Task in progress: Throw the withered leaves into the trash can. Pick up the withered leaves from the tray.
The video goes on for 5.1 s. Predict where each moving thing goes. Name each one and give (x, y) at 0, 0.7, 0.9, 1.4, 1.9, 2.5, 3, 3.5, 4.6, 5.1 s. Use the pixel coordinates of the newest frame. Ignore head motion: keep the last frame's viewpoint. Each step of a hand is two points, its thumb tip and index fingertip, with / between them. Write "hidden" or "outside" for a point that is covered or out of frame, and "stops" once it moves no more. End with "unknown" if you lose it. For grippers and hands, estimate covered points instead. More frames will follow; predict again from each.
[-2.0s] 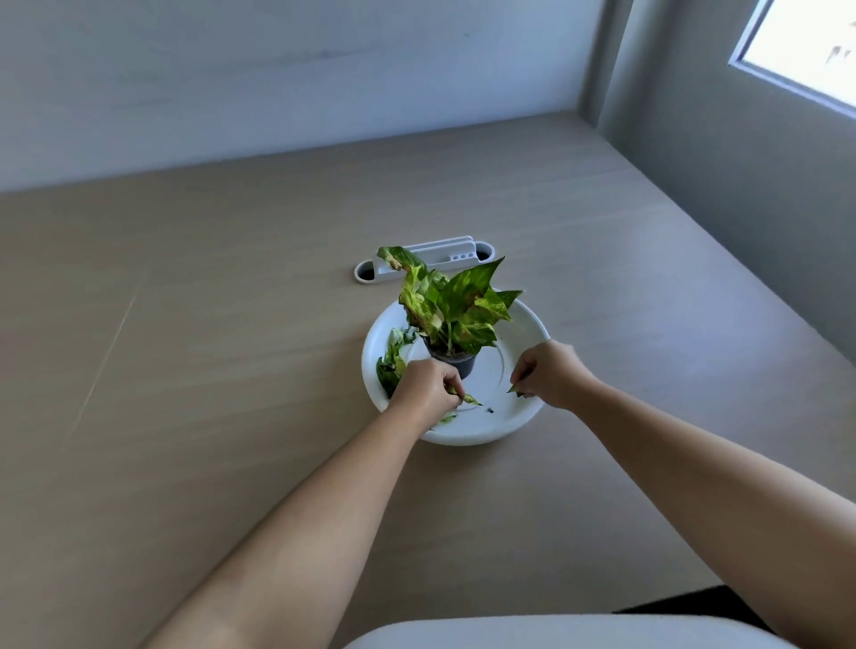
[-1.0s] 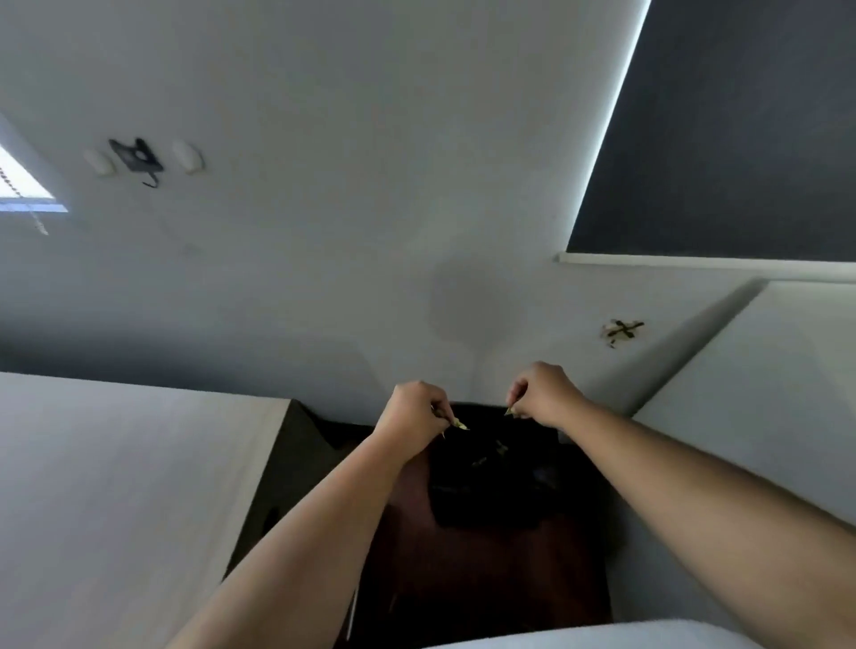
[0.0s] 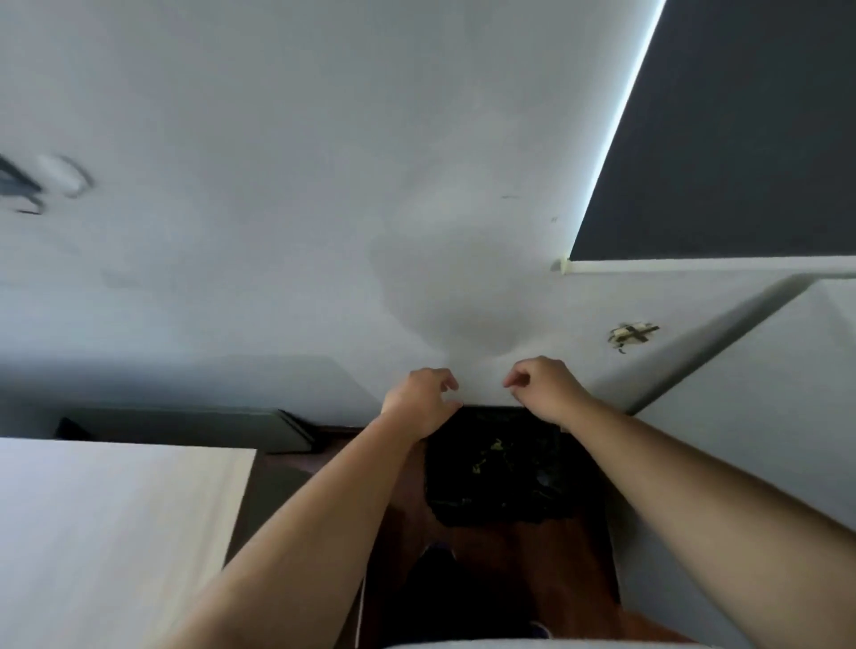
left hand: (459, 401)/(455, 388) outside outside outside outside outside outside outside outside outside
right hand: (517, 390)/(505, 391) outside outside outside outside outside outside outside outside outside

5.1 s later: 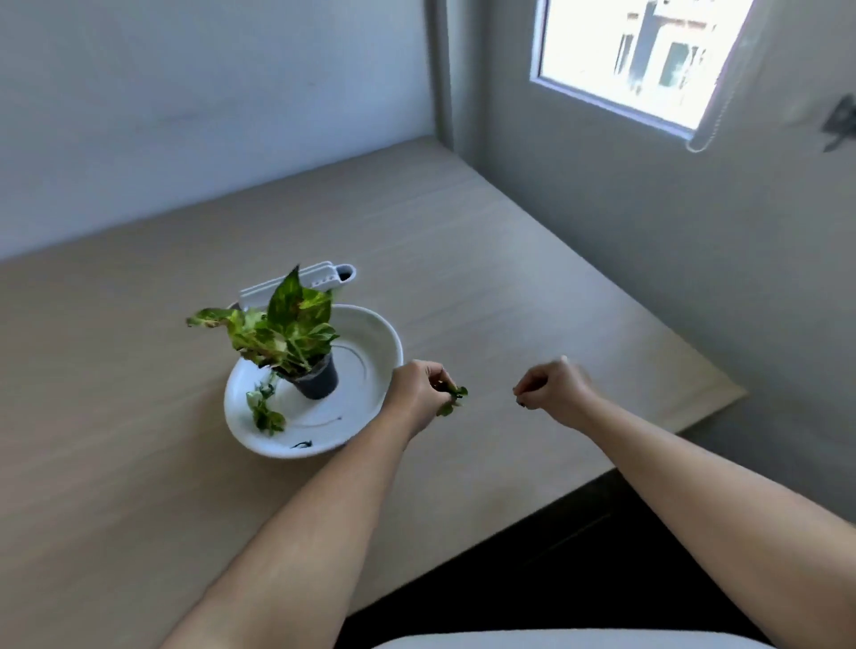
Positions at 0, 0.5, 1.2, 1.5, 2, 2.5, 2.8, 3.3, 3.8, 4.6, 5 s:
white round tray: (314, 383) (314, 383) (314, 383) (314, 383) (314, 383) (314, 383) (314, 383) (326, 384) (329, 388) (343, 383) (343, 383)
dark green leaf clump: (452, 397) outside outside hidden hidden hidden hidden hidden hidden hidden hidden
thin green leaf scraps: (520, 401) outside hidden hidden hidden hidden hidden hidden hidden hidden hidden
green withered leaf pieces: (265, 411) (265, 411) (265, 411) (265, 411) (265, 411) (265, 411) (265, 411) (265, 411) (265, 411) (319, 441) (316, 439)
small dark withered leaf: (302, 444) (302, 444) (302, 444) (302, 444) (302, 444) (302, 444) (302, 444) (302, 444) (302, 444) (322, 428) (317, 417)
left hand: (443, 399)/(455, 395) outside outside outside (678, 397)/(664, 387) (314, 439)/(311, 425) (272, 455)/(270, 434) (319, 451)/(307, 444) (299, 463)/(280, 451) (296, 440)/(294, 430) (290, 432)/(300, 431)
right hand: (525, 402)/(519, 400) outside outside outside (755, 409)/(748, 415) (392, 405)/(390, 412) (349, 402)/(345, 408) (353, 414)/(353, 428) (358, 410)/(357, 420) (338, 430)/(318, 428) (340, 407)/(330, 419)

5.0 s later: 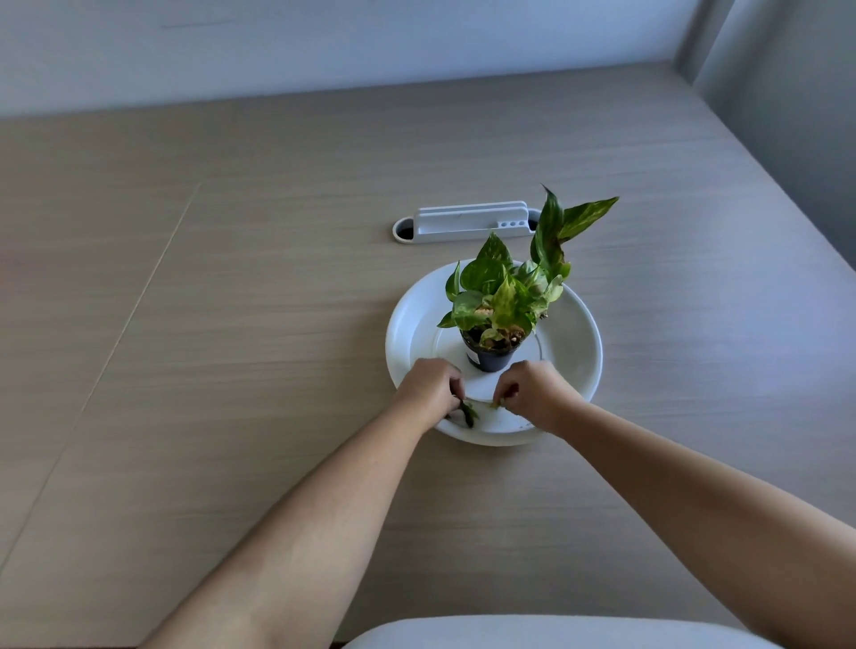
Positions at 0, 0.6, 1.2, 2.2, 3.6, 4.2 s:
green withered leaf pieces: (467, 411) (519, 408) outside hidden hidden hidden
small dark withered leaf: (498, 403) (586, 405) outside hidden hidden hidden
left hand: (450, 398)/(459, 400) (516, 409)/(516, 407) outside outside (439, 379)/(440, 360) (438, 373)/(450, 374)
right hand: (514, 393)/(496, 401) (589, 397)/(571, 398) outside outside (558, 392)/(532, 390) (534, 396)/(530, 407)

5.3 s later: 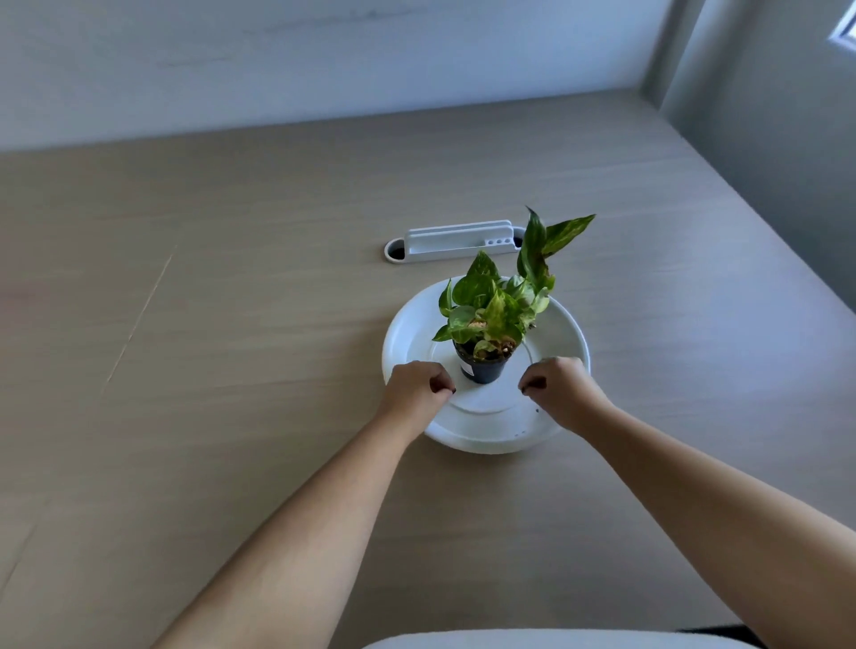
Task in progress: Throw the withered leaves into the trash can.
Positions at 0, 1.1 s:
left hand: (443, 390)/(452, 390) outside
right hand: (537, 385)/(521, 390) outside

